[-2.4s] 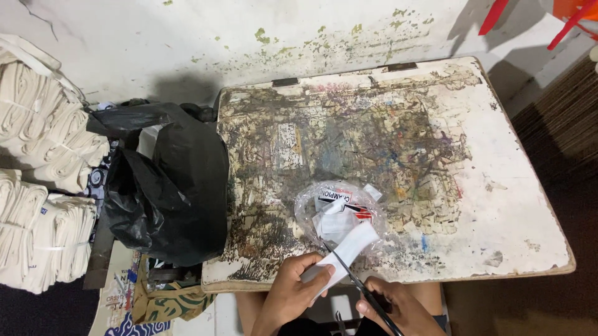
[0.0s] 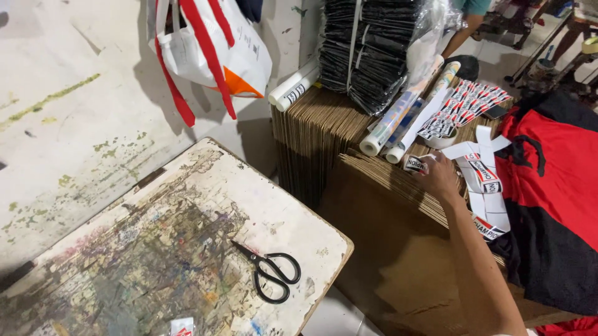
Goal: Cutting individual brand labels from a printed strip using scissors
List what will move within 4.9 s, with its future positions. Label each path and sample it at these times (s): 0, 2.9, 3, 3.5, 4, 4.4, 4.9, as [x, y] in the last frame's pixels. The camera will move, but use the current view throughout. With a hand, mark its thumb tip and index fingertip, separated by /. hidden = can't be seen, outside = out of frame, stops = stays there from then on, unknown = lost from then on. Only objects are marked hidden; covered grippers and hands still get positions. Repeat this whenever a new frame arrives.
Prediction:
long printed Champion label strip: [472, 173] outside outside outside outside outside outside
right hand: [414, 176]/[421, 159] outside outside outside outside outside outside

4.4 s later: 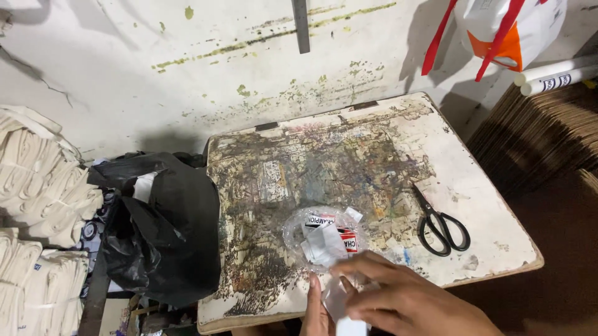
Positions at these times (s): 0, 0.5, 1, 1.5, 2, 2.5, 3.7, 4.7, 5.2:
black scissors: [437, 223] [437, 223] [437, 223] [437, 223] [437, 223] [437, 223] [442, 229] [376, 319] [387, 320]
long printed Champion label strip: [342, 308] [336, 307] [333, 313] [330, 308] [328, 302] [334, 306] [333, 292] [343, 291] [361, 293]
left hand: [309, 283]/[353, 289] [333, 295]/[354, 310] [327, 293]/[352, 307] [331, 327]/[338, 325] [323, 295]/[328, 297] [328, 295]/[332, 299] [326, 283]/[328, 296] [341, 280]/[337, 296] [358, 280]/[351, 296]
right hand: [354, 317]/[342, 319] [335, 289]/[330, 289] [334, 289]/[339, 290] [341, 281]/[344, 283] [335, 287]/[335, 287] [337, 285]/[340, 288] [445, 249]/[453, 250] outside outside

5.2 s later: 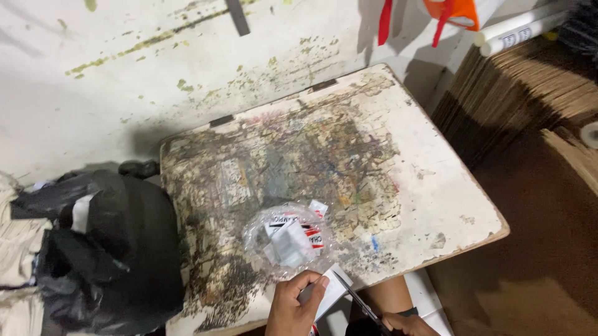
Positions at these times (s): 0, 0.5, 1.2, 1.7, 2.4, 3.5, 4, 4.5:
black scissors: [364, 307] [391, 291] [335, 256] [328, 245] [328, 246] [332, 318] [313, 313] [316, 316]
long printed Champion label strip: [330, 291] [354, 280] [311, 305] [298, 292] [301, 295] [290, 277] [294, 273] [295, 274]
left hand: [326, 278]/[321, 295] [353, 266]/[348, 281] [304, 311]/[306, 320] [284, 298]/[287, 311] [289, 303]/[292, 315] [280, 289]/[285, 295] [285, 285]/[290, 283] [284, 284]/[292, 285]
right hand: [380, 328]/[386, 324] [381, 312]/[404, 323] [328, 276]/[335, 284] [325, 257]/[333, 264] [326, 262]/[333, 268] outside [326, 324]/[329, 330] [329, 329]/[334, 333]

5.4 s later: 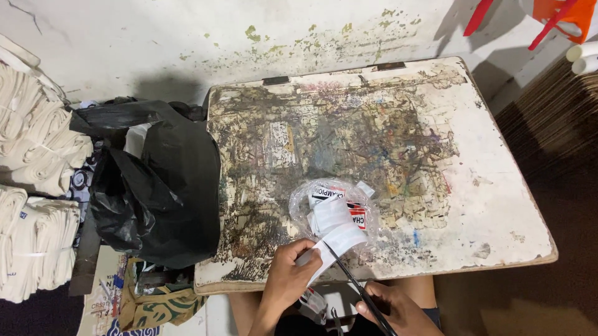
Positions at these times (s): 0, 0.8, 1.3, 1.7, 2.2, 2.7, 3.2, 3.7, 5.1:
black scissors: [362, 293] [359, 274] [360, 245] [397, 224] [408, 252] [366, 301] [362, 293] [362, 292] [360, 276]
long printed Champion label strip: [331, 249] [327, 254] [333, 267] [342, 263] [336, 255] [337, 247] stops
left hand: [320, 257]/[325, 260] [325, 252]/[330, 256] [338, 258]/[342, 263] [327, 272]/[326, 283] [317, 263]/[318, 274] [318, 257]/[320, 268] [317, 256]/[319, 268] [317, 256]/[317, 269] [324, 252]/[327, 263]
right hand: [356, 301]/[375, 310] [352, 282]/[374, 289] [345, 260]/[353, 273] [376, 237]/[381, 249] [393, 268]/[388, 270] [370, 328]/[380, 330] [372, 318]/[367, 319] [364, 311]/[367, 317] [354, 287]/[369, 294]

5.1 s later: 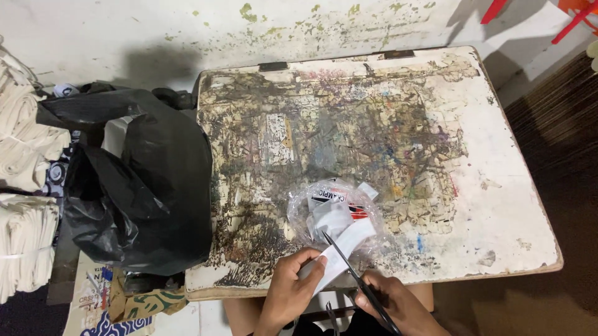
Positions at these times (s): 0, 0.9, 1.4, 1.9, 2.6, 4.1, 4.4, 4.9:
black scissors: [362, 284] [398, 239] [370, 305] [360, 298] [360, 297] [363, 262] [374, 248] [412, 256]
long printed Champion label strip: [336, 255] [344, 277] [327, 250] [334, 251] [336, 251] [321, 250] [334, 274] [331, 246]
left hand: [325, 260]/[328, 271] [331, 285]/[330, 295] [311, 264]/[314, 269] [319, 261]/[321, 266] [320, 261]/[321, 267] [323, 248]/[327, 250] [340, 267]/[344, 266] [315, 257]/[320, 255]
right hand: [356, 296]/[371, 303] [377, 255]/[392, 285] [382, 333]/[376, 334] [358, 310]/[353, 313] [357, 309]/[363, 317] [352, 274]/[364, 282] [357, 261]/[367, 280] [400, 266]/[389, 270]

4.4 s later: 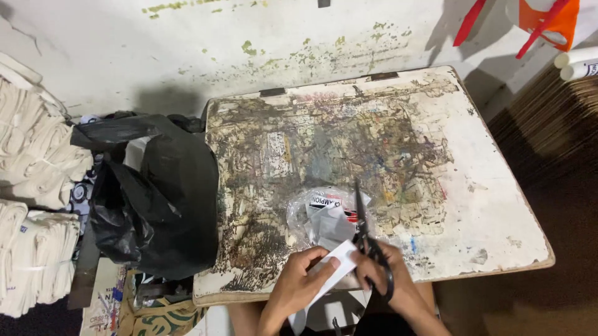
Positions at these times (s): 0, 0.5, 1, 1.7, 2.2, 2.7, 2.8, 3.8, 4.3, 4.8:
black scissors: [366, 243] [403, 251] [359, 296] [358, 290] [357, 289] [361, 290] [361, 289] [360, 284] [363, 284] [355, 273]
long printed Champion label strip: [331, 269] [327, 243] [329, 240] [333, 245] [333, 244] [332, 244] [333, 247] [336, 249] [339, 253] [332, 246]
left hand: [336, 262]/[340, 263] [312, 253]/[318, 253] [315, 253]/[319, 256] [317, 256]/[320, 261] [317, 256]/[319, 263] [317, 256]/[320, 261] [319, 259]/[323, 261] [325, 259]/[327, 265] [328, 262]/[330, 268] [325, 254]/[329, 258]
right hand: [351, 255]/[361, 273] [392, 260]/[384, 266] [362, 316]/[366, 320] [356, 304]/[358, 311] [357, 302]/[360, 313] [353, 296]/[375, 306] [353, 295]/[372, 306] [362, 295]/[358, 309] [356, 293]/[365, 303] [348, 279]/[369, 288]

